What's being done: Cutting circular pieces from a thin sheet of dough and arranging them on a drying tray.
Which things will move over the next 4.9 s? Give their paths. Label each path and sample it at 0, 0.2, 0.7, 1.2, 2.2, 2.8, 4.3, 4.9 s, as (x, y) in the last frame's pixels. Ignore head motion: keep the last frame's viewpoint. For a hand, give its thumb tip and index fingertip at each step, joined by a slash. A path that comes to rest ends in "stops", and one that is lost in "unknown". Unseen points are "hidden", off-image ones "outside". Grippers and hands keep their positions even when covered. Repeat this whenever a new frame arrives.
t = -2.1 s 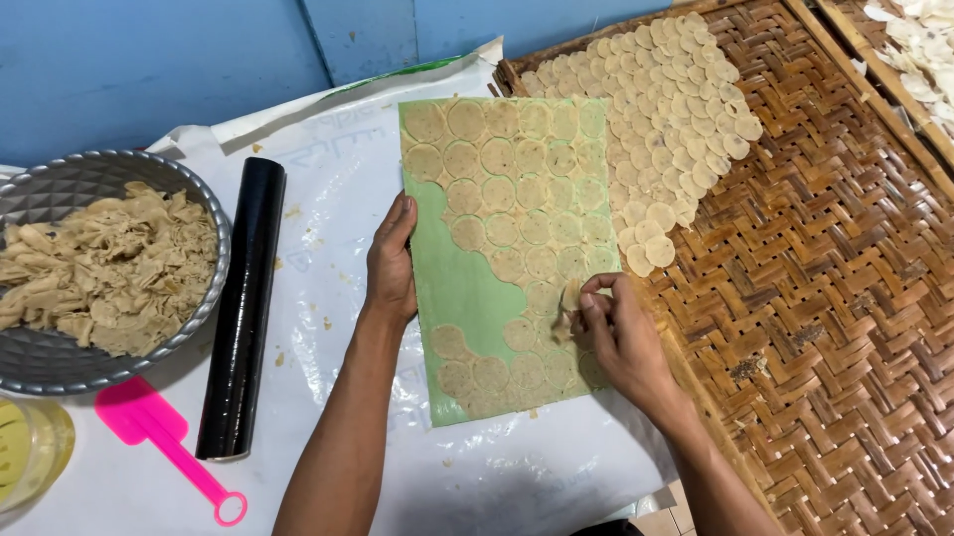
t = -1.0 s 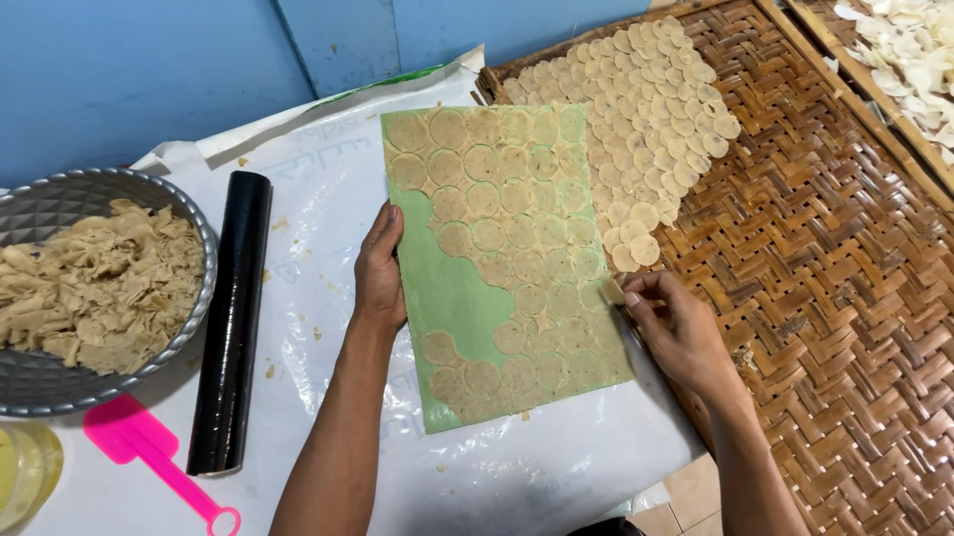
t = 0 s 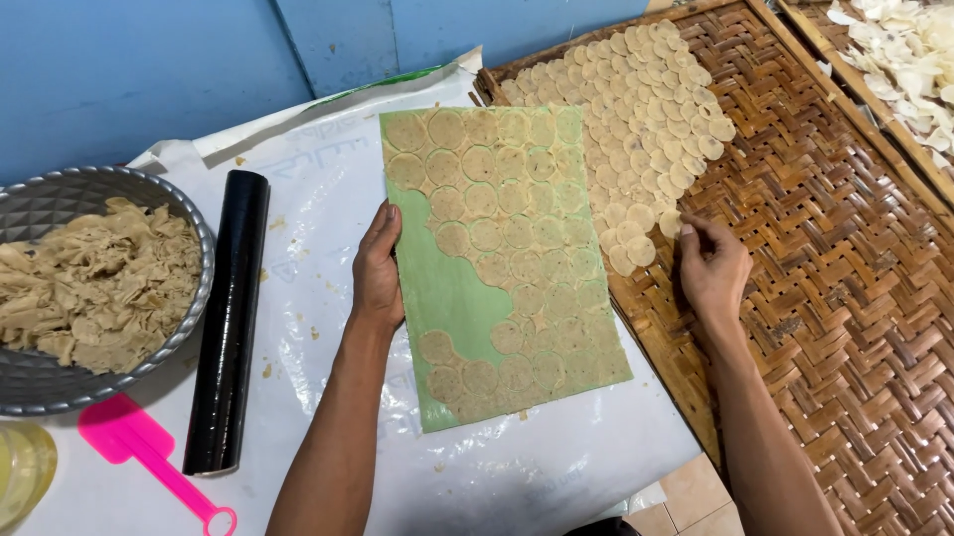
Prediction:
round dough piece: (671, 223) (671, 224) (673, 227) (674, 229) (653, 234) stops
round dough piece: (435, 347) (435, 347) (435, 347) (435, 347) (435, 347) (435, 347) (482, 277) (482, 292)
right hand: (685, 230)/(681, 219) (685, 225)/(701, 216) (682, 237)/(690, 227) (679, 234)/(683, 234) (576, 273)/(565, 249) (451, 326)/(443, 312) (472, 294)/(484, 273) (491, 304)/(491, 269)

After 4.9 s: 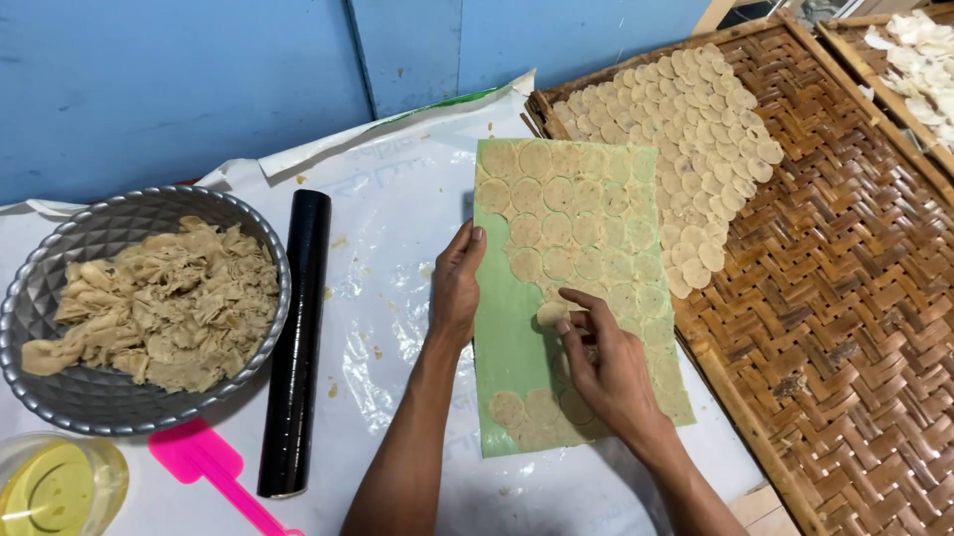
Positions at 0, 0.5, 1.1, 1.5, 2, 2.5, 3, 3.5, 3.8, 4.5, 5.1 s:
round dough piece: (552, 314) (604, 297) (577, 314) (662, 306) (714, 298) (729, 251) (743, 251) stops
round dough piece: (565, 299) (565, 299) (565, 299) (565, 299) (565, 299) (565, 299) (565, 299) (565, 299) (567, 307) (614, 292) (736, 231)
right hand: (566, 327)/(565, 292) (613, 302)/(615, 270) (593, 320)/(593, 283) (661, 319)/(660, 301) (727, 311)/(727, 309) (742, 248)/(742, 241) (611, 318)/(608, 303) (572, 304)/(569, 299) (577, 300)/(575, 296) (631, 295)/(628, 282) (748, 226)/(747, 218)

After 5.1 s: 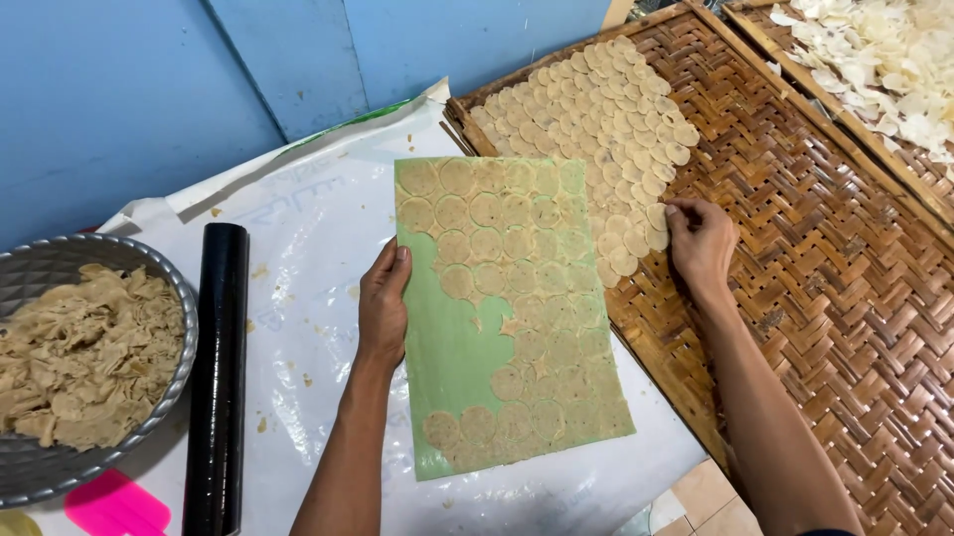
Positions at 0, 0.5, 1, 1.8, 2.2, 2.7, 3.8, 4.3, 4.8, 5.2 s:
green plastic sheet with cut dough: (504, 310) (506, 305) (503, 305) (508, 310) (511, 313) (522, 296) (558, 274) stops
round dough piece: (456, 281) (456, 281) (455, 282) (498, 278) (645, 245) (668, 192) (674, 197) stops
left hand: (403, 252)/(411, 228) (404, 251)/(412, 227) (406, 252)/(416, 227) (406, 251)/(415, 228) (409, 252)/(416, 230) (422, 240)/(432, 217) (459, 212)/(465, 193) (466, 213)/(472, 193) stops
right hand: (668, 212)/(667, 204) (527, 289)/(520, 272) (464, 282)/(469, 271) (520, 282)/(519, 273) (656, 247)/(659, 240) (680, 191)/(682, 183) (553, 240)/(547, 229) (553, 244)/(553, 237) (554, 246)/(555, 247) (566, 267)/(548, 250)

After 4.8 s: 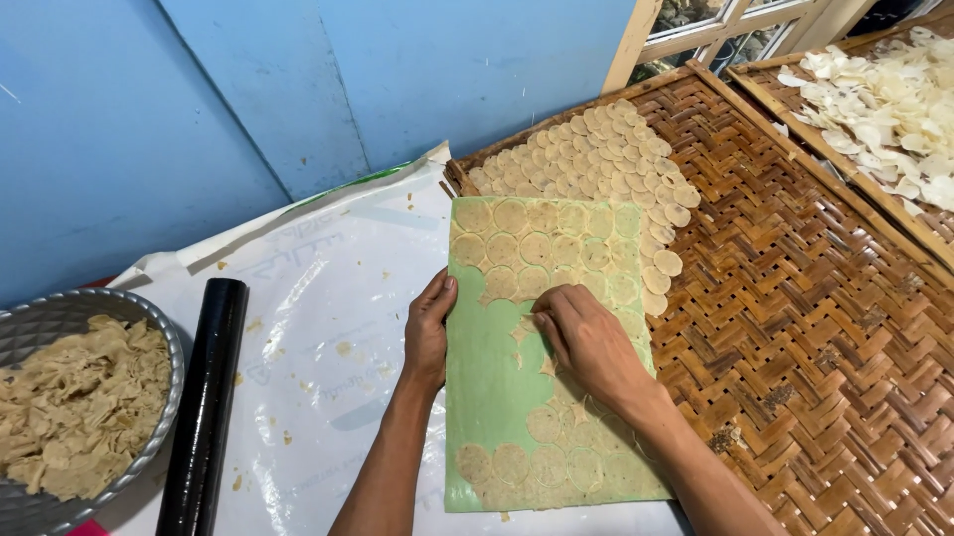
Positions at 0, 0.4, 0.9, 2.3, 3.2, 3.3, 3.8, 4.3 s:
green plastic sheet with cut dough: (550, 345) (550, 345) (550, 345) (553, 357) (565, 375) stops
round dough piece: hidden (535, 319) (540, 323) (510, 292) (547, 286) (580, 274) (688, 268) (678, 243)
round dough piece: (499, 281) (499, 281) (499, 281) (494, 311) (490, 307) (487, 310) (479, 343) (479, 343)
left hand: (453, 281)/(460, 259) (451, 279)/(460, 258) (451, 281)/(460, 259) (511, 319)/(502, 303) (505, 314)/(501, 306) (502, 313)/(498, 303) (471, 292)/(486, 291) (467, 297)/(482, 278)
right hand: (536, 314)/(540, 314) (550, 335)/(532, 317) (549, 324)/(543, 316) (519, 292)/(512, 278) (559, 286)/(551, 267) (587, 283)/(580, 269) (691, 264)/(687, 254) (682, 240)/(691, 219)

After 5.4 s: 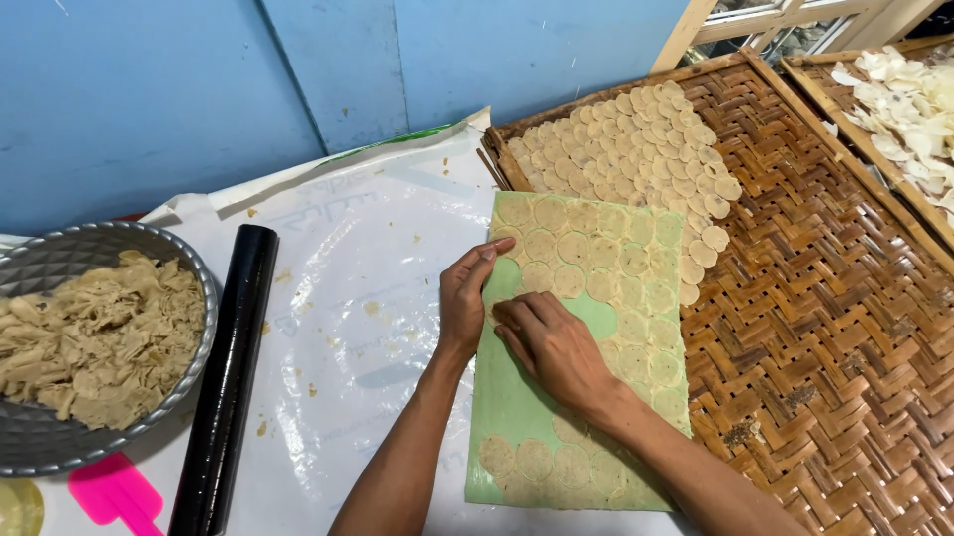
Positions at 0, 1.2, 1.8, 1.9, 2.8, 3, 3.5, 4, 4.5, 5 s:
round dough piece: hidden (505, 318) (500, 314) (499, 314) (498, 314) (498, 314) (512, 337) (508, 338) (584, 293) (714, 226)
left hand: (489, 253)/(508, 236) (492, 254)/(511, 238) (492, 256)/(510, 238) (492, 255)/(509, 238) (493, 254)/(510, 237) (493, 255)/(510, 237) (493, 256)/(510, 238) (492, 255)/(510, 238) (490, 257)/(502, 239) (490, 254)/(488, 230)
right hand: (501, 326)/(502, 313) (505, 329)/(512, 322) (522, 372)/(527, 364) (525, 380)/(528, 370) (511, 345)/(506, 336) (519, 358)/(505, 336) (544, 345)/(546, 336) (513, 328)/(515, 324) (588, 296)/(586, 285) (724, 225)/(725, 221)

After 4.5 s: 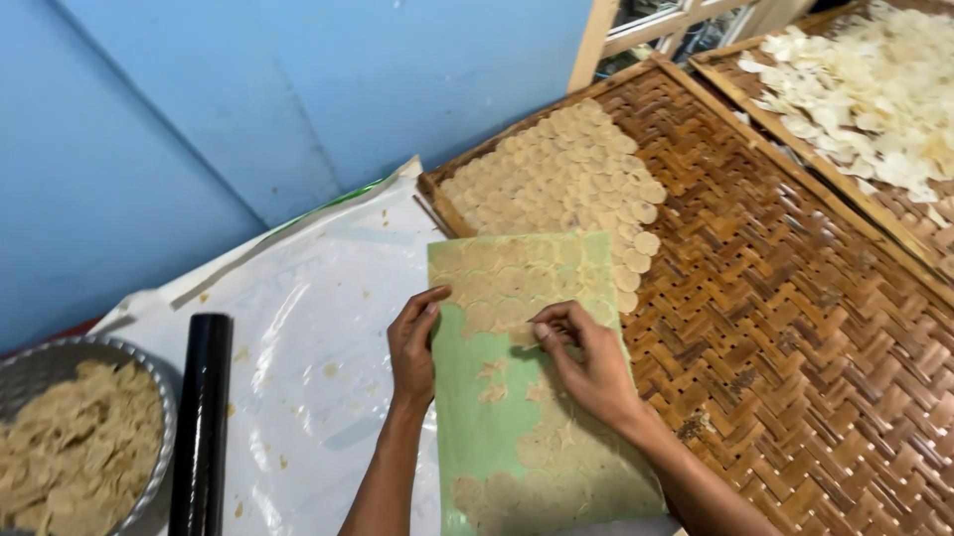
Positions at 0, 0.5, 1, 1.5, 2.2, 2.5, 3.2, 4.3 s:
green plastic sheet with cut dough: (534, 380) (531, 374) (534, 373) (545, 356) (543, 365) stops
round dough piece: (525, 333) (650, 238) (657, 226) (648, 240) (648, 240) (648, 240) (648, 240) hidden
round dough piece: hidden (493, 307) (493, 307) (493, 307) (493, 307) (486, 310) (490, 305) (661, 217)
left hand: (434, 309)/(445, 288) (436, 305)/(432, 280) (437, 301)/(441, 284) (445, 284)/(449, 266) stops
right hand: (530, 335)/(527, 324) (659, 236)/(660, 232) (672, 228)/(672, 212) (552, 318)/(548, 307) (495, 310)/(504, 300) (500, 305)/(501, 298) (490, 310)/(501, 301) (670, 213)/(671, 210)

